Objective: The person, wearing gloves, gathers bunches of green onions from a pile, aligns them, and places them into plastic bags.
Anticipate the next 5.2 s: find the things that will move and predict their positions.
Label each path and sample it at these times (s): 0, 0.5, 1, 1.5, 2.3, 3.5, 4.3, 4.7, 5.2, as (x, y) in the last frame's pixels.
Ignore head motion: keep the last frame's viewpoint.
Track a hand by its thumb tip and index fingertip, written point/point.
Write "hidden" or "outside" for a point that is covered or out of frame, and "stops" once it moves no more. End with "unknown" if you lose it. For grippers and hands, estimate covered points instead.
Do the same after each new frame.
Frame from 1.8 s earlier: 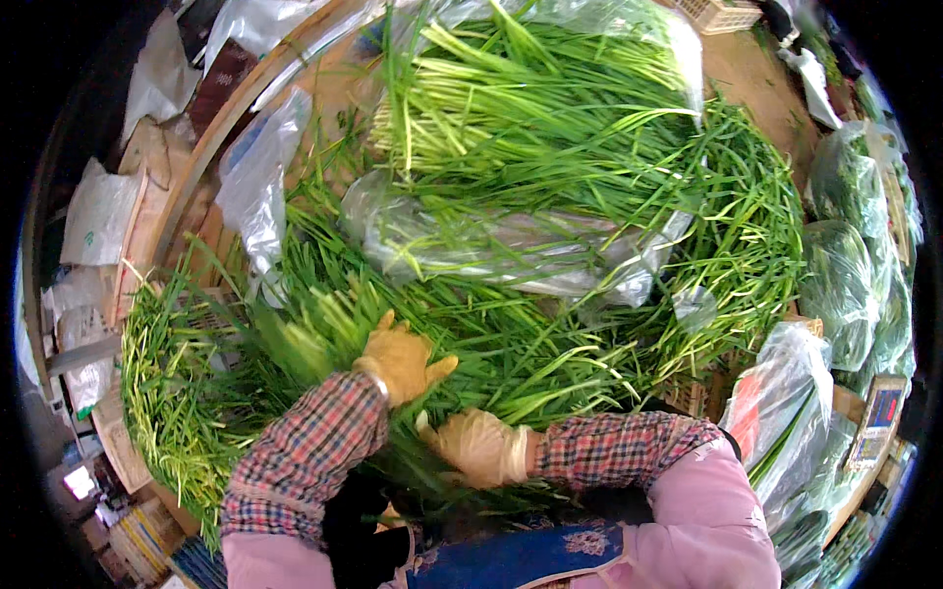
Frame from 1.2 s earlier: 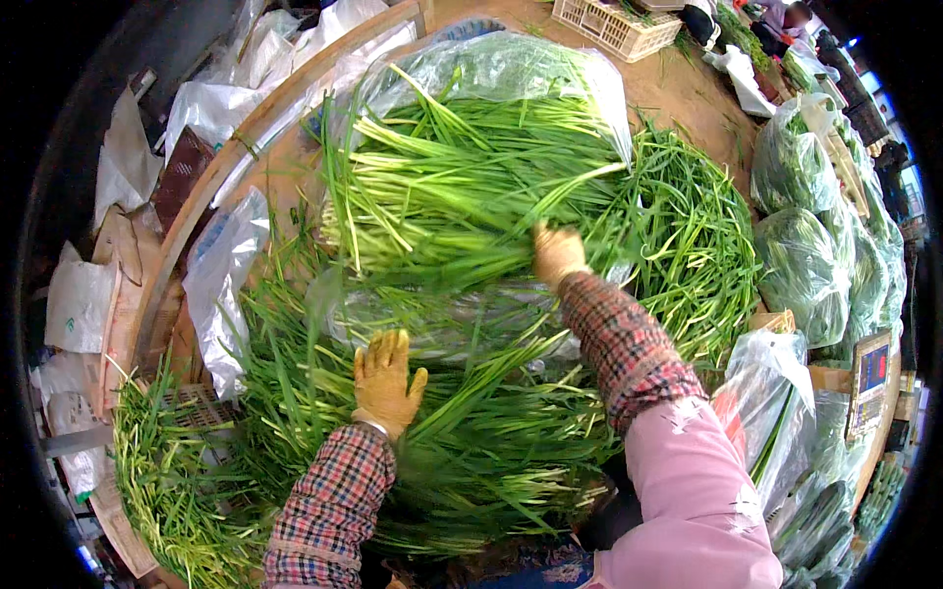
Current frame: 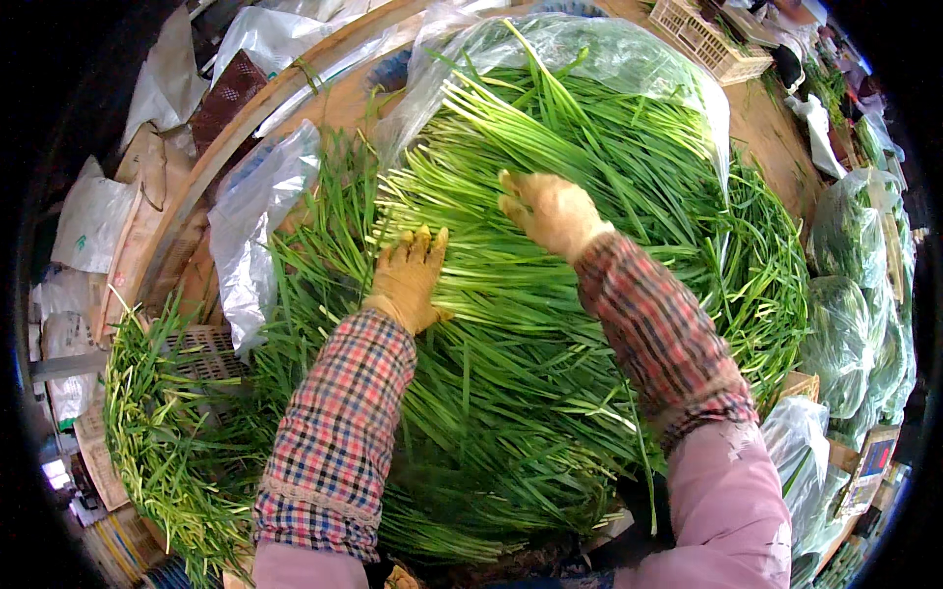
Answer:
large armful of green onions: (494, 272) (473, 323) (540, 348) (574, 538) (505, 429) outside stops
bunch of green onions: hidden hidden hidden hidden hidden (454, 469) (483, 464) (482, 471) (483, 461)
left hand: (449, 312)/(442, 231) (469, 214)/(444, 194) (424, 308)/(413, 310) (513, 541)/(489, 500) (418, 491)/(406, 461) (496, 525)/(495, 477) (510, 525)/(509, 497) (476, 531)/(490, 497) (490, 516)/(484, 497)
right hand: (498, 212)/(512, 166) (468, 315)/(490, 289) (540, 400)/(542, 382) (579, 498)/(578, 458) (631, 406)/(639, 380) (489, 552)/(496, 521) (767, 442)/(751, 428) (522, 506)/(526, 507) (530, 485)/(534, 491)

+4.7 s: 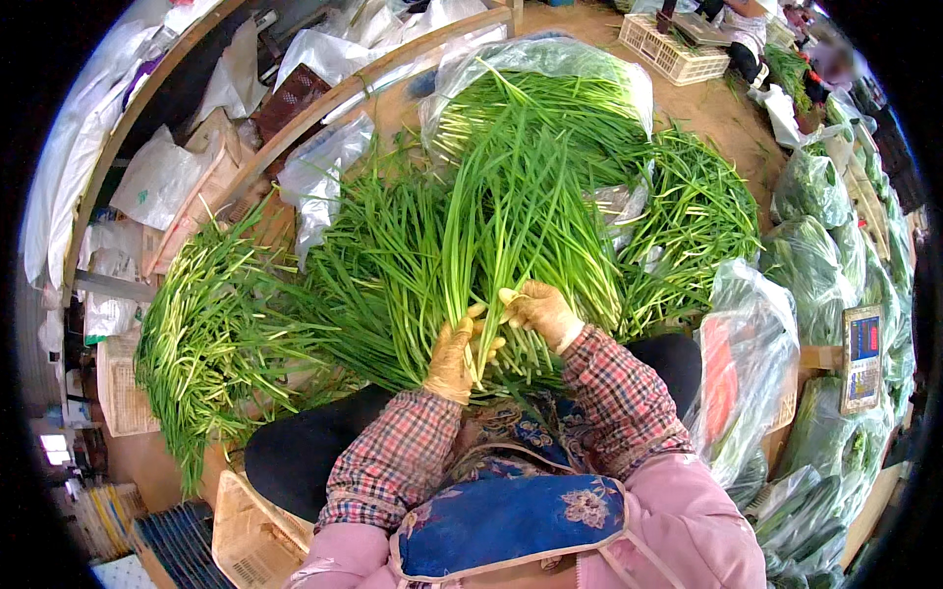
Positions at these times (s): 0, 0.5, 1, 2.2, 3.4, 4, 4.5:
bunch of green onions: (474, 265) (477, 276) (481, 274) (540, 245) (499, 257) (468, 271) (470, 276)
left hand: (470, 318)/(482, 307) (482, 326)/(479, 322) (489, 330)/(484, 317) (516, 349)/(505, 299) (486, 315)/(502, 314) (488, 321)/(495, 318) (488, 324)/(493, 324)
right hand: (503, 293)/(507, 304) (511, 298)/(516, 309) (512, 310)/(510, 317) (527, 289)/(504, 270) (527, 294)/(509, 307) (502, 329)/(509, 311) (498, 335)/(508, 337)

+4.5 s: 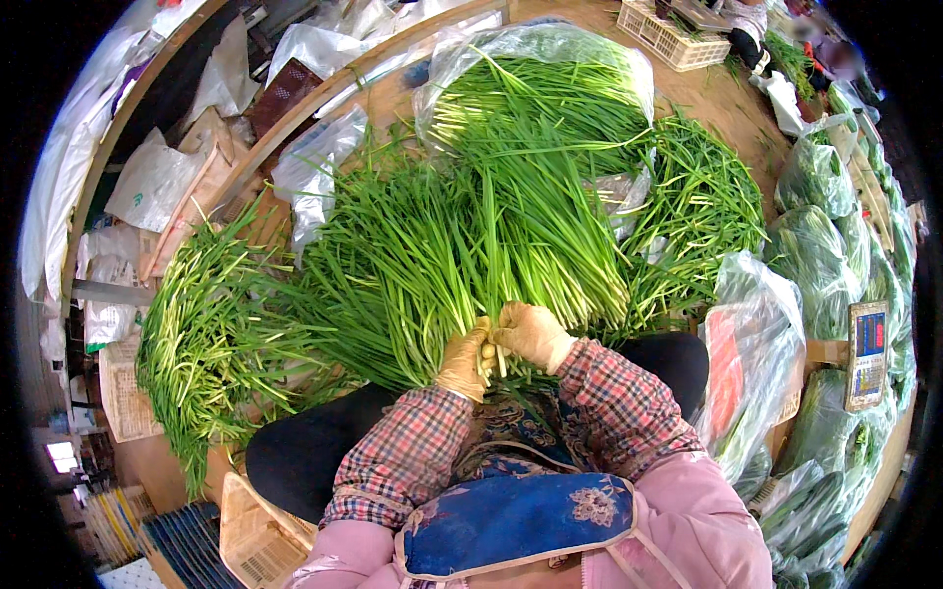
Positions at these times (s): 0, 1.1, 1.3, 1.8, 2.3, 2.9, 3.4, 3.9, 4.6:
bunch of green onions: (464, 272) (420, 248) (453, 237) (484, 258) (466, 261) (459, 277) (466, 275) (479, 256) (601, 216)
left hand: (484, 321)/(488, 321) (417, 289)/(436, 286) (451, 280)/(473, 274) (472, 309)/(499, 310) (481, 318)/(496, 317) (464, 332)/(491, 327) (487, 337)/(495, 333) (511, 333)/(505, 317) (562, 349)/(553, 300)
right hand: (495, 333)/(504, 334) (599, 244)/(614, 237) (636, 246)/(644, 241) (510, 301)/(501, 312) (480, 384)/(487, 341) (495, 322)/(501, 329) (498, 336)/(507, 335) (576, 271)/(569, 252) (570, 279)/(550, 252)

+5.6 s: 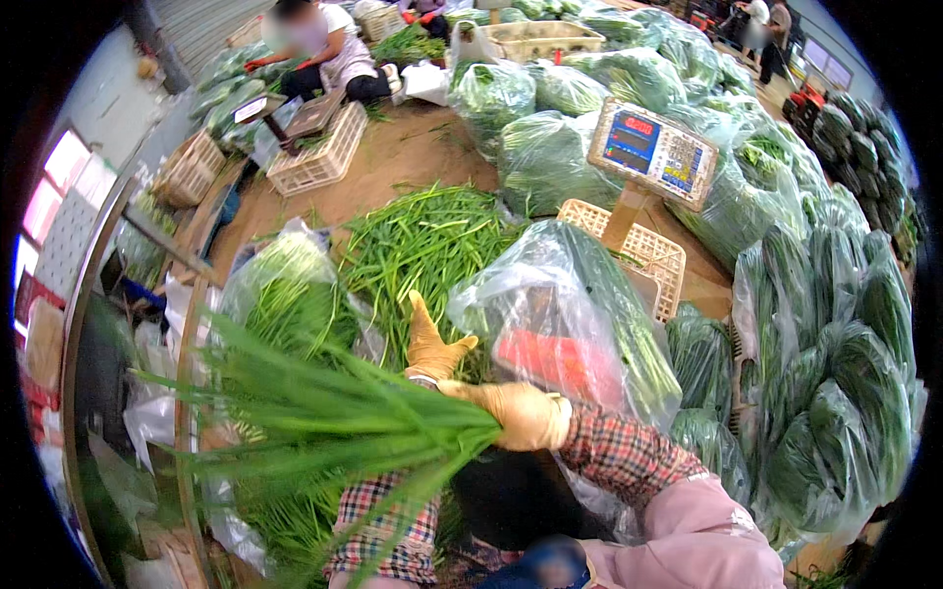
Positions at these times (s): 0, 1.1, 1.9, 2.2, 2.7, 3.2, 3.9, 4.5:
bunch of green onions: (361, 412) (565, 280) (584, 302) stops
bunch of green onions: hidden hidden (327, 426) (299, 536) (297, 544) (293, 516) (327, 536) (330, 535)
long clear plastic bag: (567, 324) (541, 289) (562, 318) stops
left hand: (471, 339)/(412, 292) (384, 368)/(355, 319) (372, 516)/(351, 509) (328, 525)/(340, 518) (344, 539)/(368, 537) (346, 531)/(357, 510) (362, 561)/(370, 549) (359, 570)/(373, 552)
right hand: (458, 423)/(434, 391) (577, 345)/(580, 326) (368, 467)/(377, 457) (404, 418)/(397, 393) (445, 425)/(439, 426) (382, 540)/(361, 508) (362, 511)/(366, 516) (374, 543)/(386, 542)

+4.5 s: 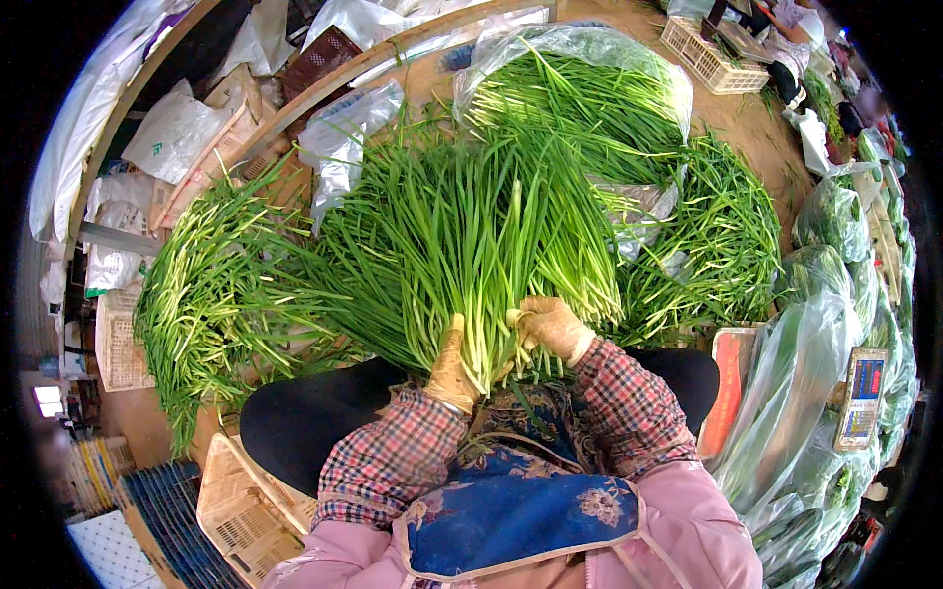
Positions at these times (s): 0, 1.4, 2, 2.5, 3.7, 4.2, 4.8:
bunch of green onions: (483, 265) (498, 245) (492, 260) (493, 264) (506, 263) (499, 263) (574, 238)
left hand: (463, 318)/(492, 320) (502, 344)/(523, 342) (475, 333)/(487, 320) (476, 331)/(497, 338) (483, 332)/(507, 339) (487, 332)/(502, 331) (528, 355)/(520, 323)
right hand: (508, 317)/(512, 327) (507, 332)/(491, 319) (520, 327)/(511, 324) (493, 318)/(504, 329) (490, 353)/(495, 355) (577, 269)/(569, 292) (547, 285)/(528, 268)

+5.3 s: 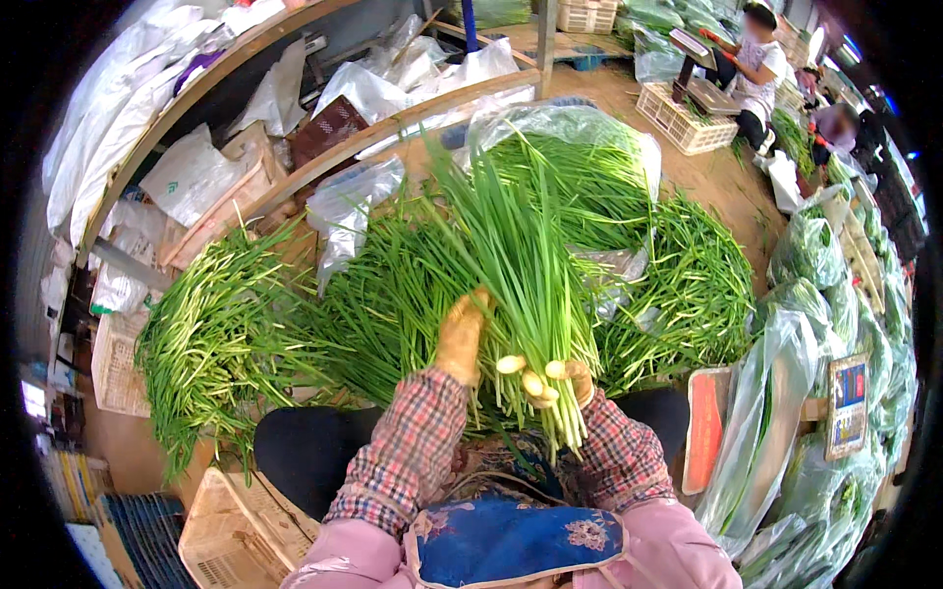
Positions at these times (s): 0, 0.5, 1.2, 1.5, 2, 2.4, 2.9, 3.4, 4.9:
bunch of green onions: (523, 287) (525, 290) (532, 298) (534, 304) (529, 304) (564, 302) (576, 310) (456, 297) (578, 292)
left hand: (479, 298)/(488, 293) (472, 256)/(475, 259) (442, 272)/(443, 275) (423, 264)/(425, 271) (500, 312)/(503, 317) (450, 304)/(450, 311) (374, 299)/(367, 300) (508, 340)/(511, 333) (411, 247)/(442, 222)
right hand: (557, 366)/(514, 361) (568, 371)/(516, 372) (542, 355)/(510, 340) (544, 350)/(515, 337) (554, 352)/(517, 339) (544, 346)/(525, 330) (563, 338)/(544, 324) (502, 411)/(521, 337) (691, 370)/(698, 324)

